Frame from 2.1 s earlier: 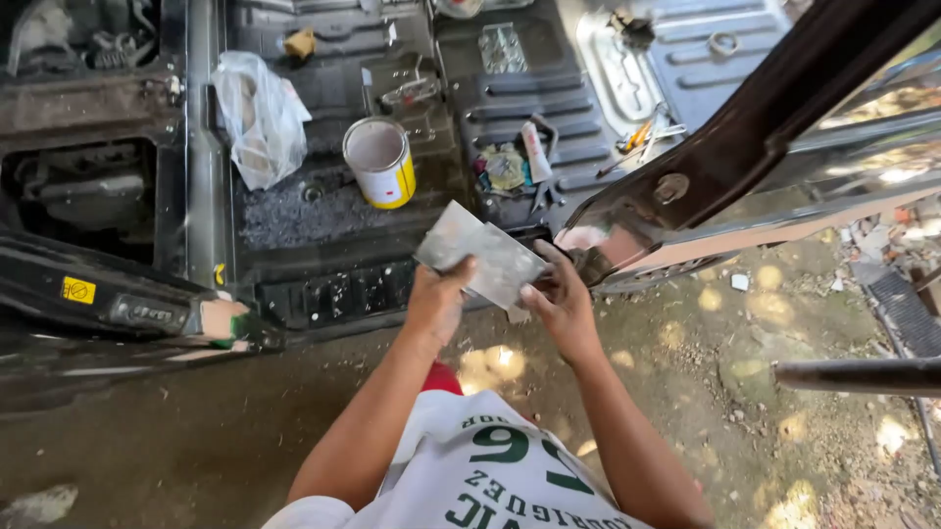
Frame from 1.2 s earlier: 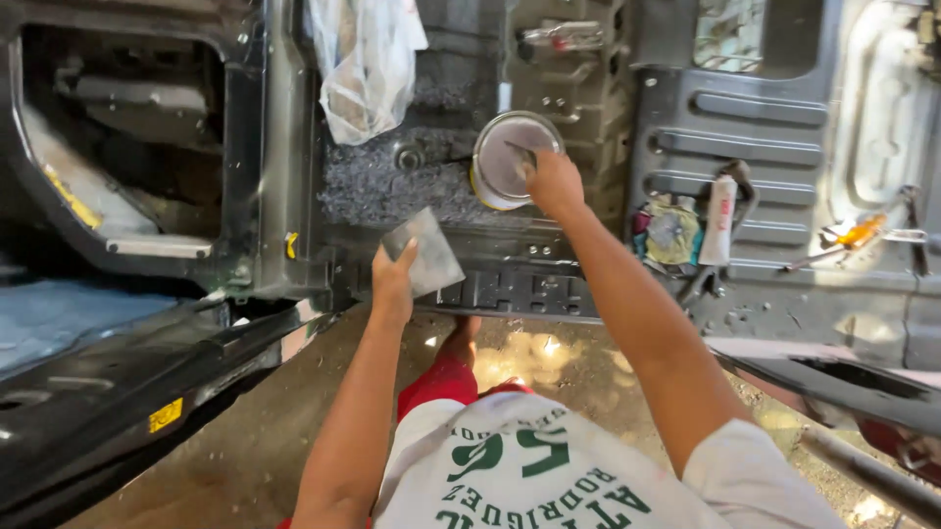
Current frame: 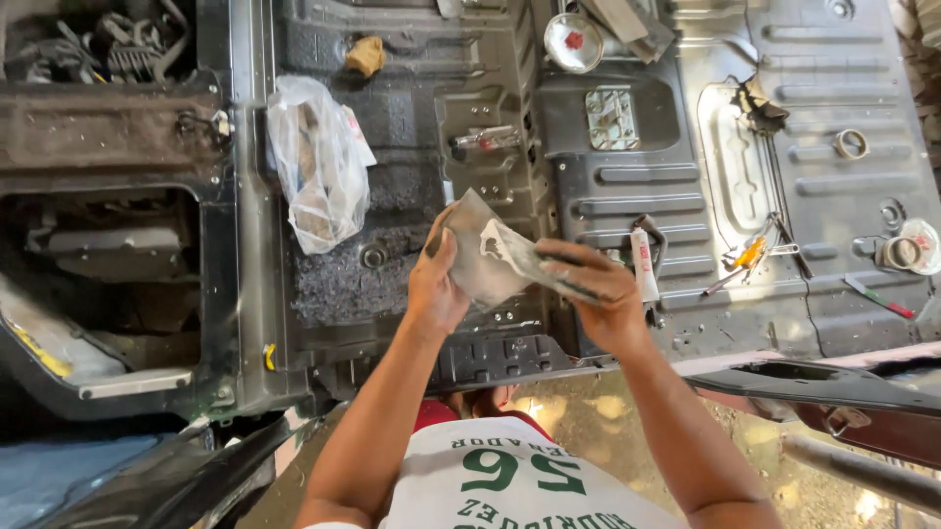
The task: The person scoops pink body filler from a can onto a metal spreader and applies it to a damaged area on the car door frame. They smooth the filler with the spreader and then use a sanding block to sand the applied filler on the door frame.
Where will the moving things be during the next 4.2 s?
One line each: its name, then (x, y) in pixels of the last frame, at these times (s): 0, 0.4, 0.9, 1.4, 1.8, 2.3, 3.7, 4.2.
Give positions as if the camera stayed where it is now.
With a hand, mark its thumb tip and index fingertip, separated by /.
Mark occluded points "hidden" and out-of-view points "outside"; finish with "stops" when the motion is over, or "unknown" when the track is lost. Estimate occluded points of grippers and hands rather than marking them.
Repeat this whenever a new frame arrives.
metal spreader: (475, 253) (507, 262) (568, 268) (534, 308) (534, 298) (576, 305) (509, 253) (613, 308)
metal spreader: (535, 264) (572, 258) (607, 272) (609, 326) (614, 321) (624, 337) (676, 294) (658, 268)
left hand: (452, 229)/(460, 203) (474, 258)/(478, 214) (576, 353)/(589, 297) (514, 289)/(527, 244) (491, 274)/(517, 245) (559, 284)/(578, 269) (489, 219)/(485, 212) (605, 361)/(600, 277)
right hand: (550, 289)/(544, 272) (583, 274)/(580, 263) (592, 290)/(601, 256) (593, 340)/(594, 324) (613, 326)/(597, 305) (622, 356)/(619, 334) (672, 302)/(680, 273) (683, 267)/(677, 242)

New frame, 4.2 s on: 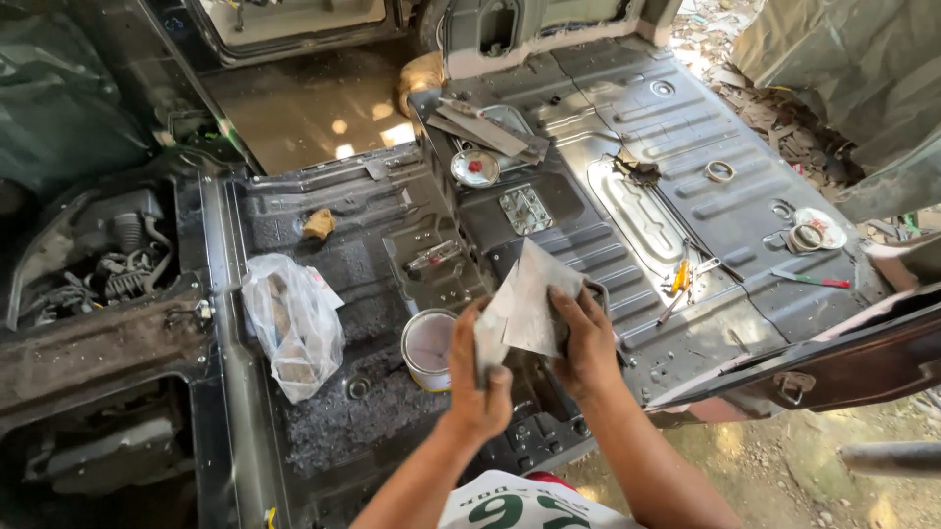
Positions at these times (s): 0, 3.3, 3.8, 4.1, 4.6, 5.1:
metal spreader: (493, 329) (429, 376) (455, 359) (471, 349) (498, 332) (521, 290)
metal spreader: (541, 298) (423, 324) (445, 301) (459, 286) (483, 261) (504, 207)
white hardener tube: (590, 309) (590, 309) (586, 281) (597, 302) stops
left hand: (500, 371)/(477, 310) (412, 351)/(397, 378) unknown
right hand: (553, 290)/(550, 276) (527, 368)/(516, 354) (585, 298)/(596, 281) (603, 282)/(603, 275) (599, 307)/(578, 275) (596, 312)/(588, 282)

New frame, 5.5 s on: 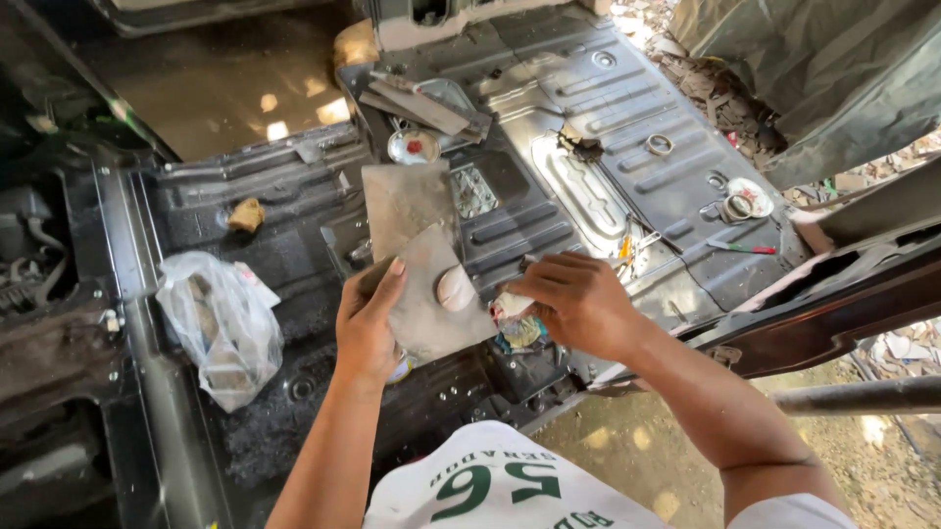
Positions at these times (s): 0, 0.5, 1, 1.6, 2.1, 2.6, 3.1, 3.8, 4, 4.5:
metal spreader: (434, 298) (438, 305) (435, 304) (442, 306) (444, 312) (451, 355) (476, 374) outside outside outside
metal spreader: (407, 204) (420, 209) (422, 210) (430, 213) (436, 228) (416, 274) (581, 283) outside outside outside
white hardener tube: (516, 304) (512, 302) (508, 300) (510, 301) (498, 298) (504, 292) (519, 300) (541, 311) stops
left hand: (416, 256)/(413, 304) (416, 264)/(399, 313) (416, 261)/(403, 311) (423, 263)/(413, 312) (424, 270)/(414, 283) (422, 322)/(416, 377) (439, 382)/(452, 349) outside outside outside
right hand: (509, 309)/(506, 294) (510, 293)/(515, 295) (511, 287)/(510, 295) (518, 288)/(509, 297) (498, 303)/(499, 293) (497, 288)/(499, 279) (610, 277)/(601, 251) outside outside outside

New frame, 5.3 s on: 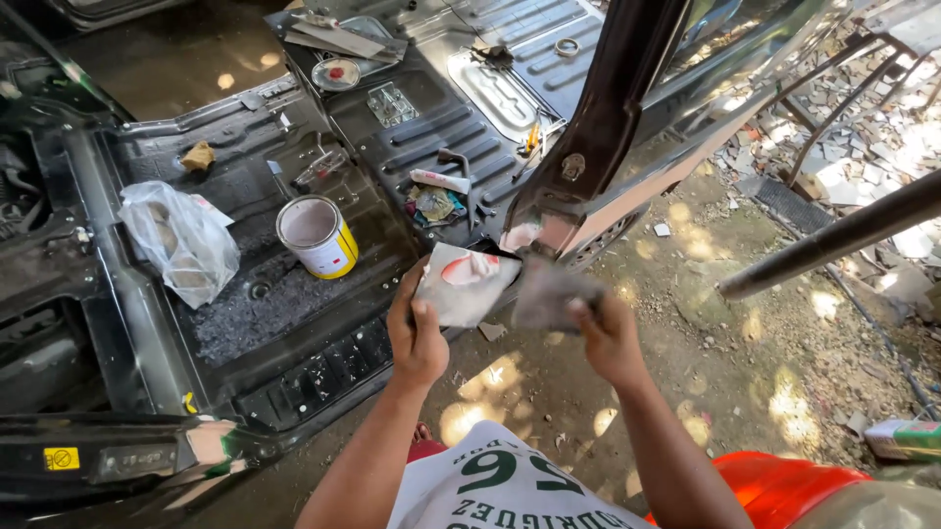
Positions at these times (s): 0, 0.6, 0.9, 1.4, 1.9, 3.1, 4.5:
metal spreader: (465, 285) (498, 336) (451, 307) (450, 261) (460, 291) (458, 285) (461, 260)
metal spreader: (556, 297) (524, 277) (502, 296) (484, 268) (514, 279) (566, 271) (491, 265)
left hand: (419, 297)/(434, 255) (483, 340)/(482, 307) (412, 291)/(444, 265) (432, 286)/(432, 236) (425, 267)/(455, 241) (417, 255)/(424, 252) (457, 289)/(455, 231)
right hand: (562, 297)/(554, 296) (535, 275)/(533, 273) (510, 320)/(491, 296) (499, 289)/(481, 261) (524, 302)/(506, 291) (580, 285)/(568, 274) (503, 300)/(491, 262)

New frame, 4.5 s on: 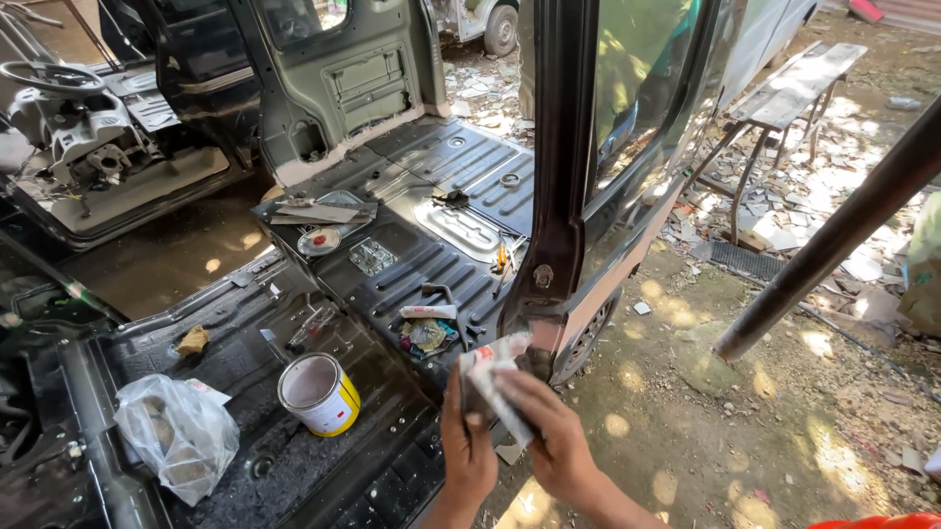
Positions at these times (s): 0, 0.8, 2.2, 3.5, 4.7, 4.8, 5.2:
metal spreader: (472, 385) (481, 413) (470, 383) (466, 420) (468, 412) (455, 408) (458, 412)
metal spreader: (500, 384) (532, 402) (499, 386) (515, 430) (513, 400) (531, 406) (528, 387)
left hand: (475, 413)/(461, 360) (436, 400)/(466, 380) (465, 412)/(456, 361) (438, 406)/(451, 372) (432, 398)/(469, 405) (404, 395)/(437, 434) (526, 456)/(510, 389)
right hand: (519, 414)/(499, 381) (533, 414)/(508, 387) (519, 413)/(495, 386) (536, 459)/(514, 453) (524, 419)/(507, 403) (529, 412)/(510, 393) (533, 377)/(535, 365)

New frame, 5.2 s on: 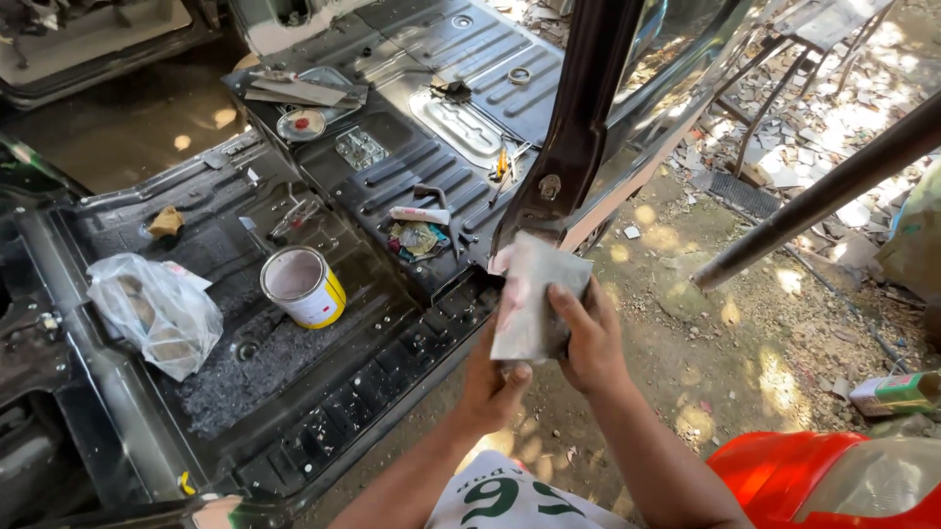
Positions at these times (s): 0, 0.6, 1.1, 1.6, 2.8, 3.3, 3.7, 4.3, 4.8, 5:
metal spreader: (463, 317) (465, 322) (432, 296) (396, 338) (337, 329) (315, 338) (295, 345) (342, 355) (296, 359) (299, 352)
metal spreader: (538, 298) (512, 314) (461, 313) (472, 326) (372, 333) (374, 350) (416, 326) (341, 390) (358, 330) (332, 342)
left hand: (532, 366)/(520, 299) (447, 354)/(435, 301) (417, 330)/(413, 278) (347, 344)/(371, 313) (336, 358)/(316, 327) (281, 352)/(291, 312) (244, 402)/(241, 352) (345, 402)/(339, 363) (266, 408)/(253, 362) (271, 403)/(261, 353)
right hand: (546, 289)/(547, 276) (518, 331)/(515, 306) (481, 339)/(444, 320) (474, 333)/(462, 312) (381, 352)/(360, 328) (381, 369)/(357, 357) (427, 321)/(427, 308) (383, 405)/(339, 386) (363, 346)/(351, 313) (346, 359)/(328, 333)

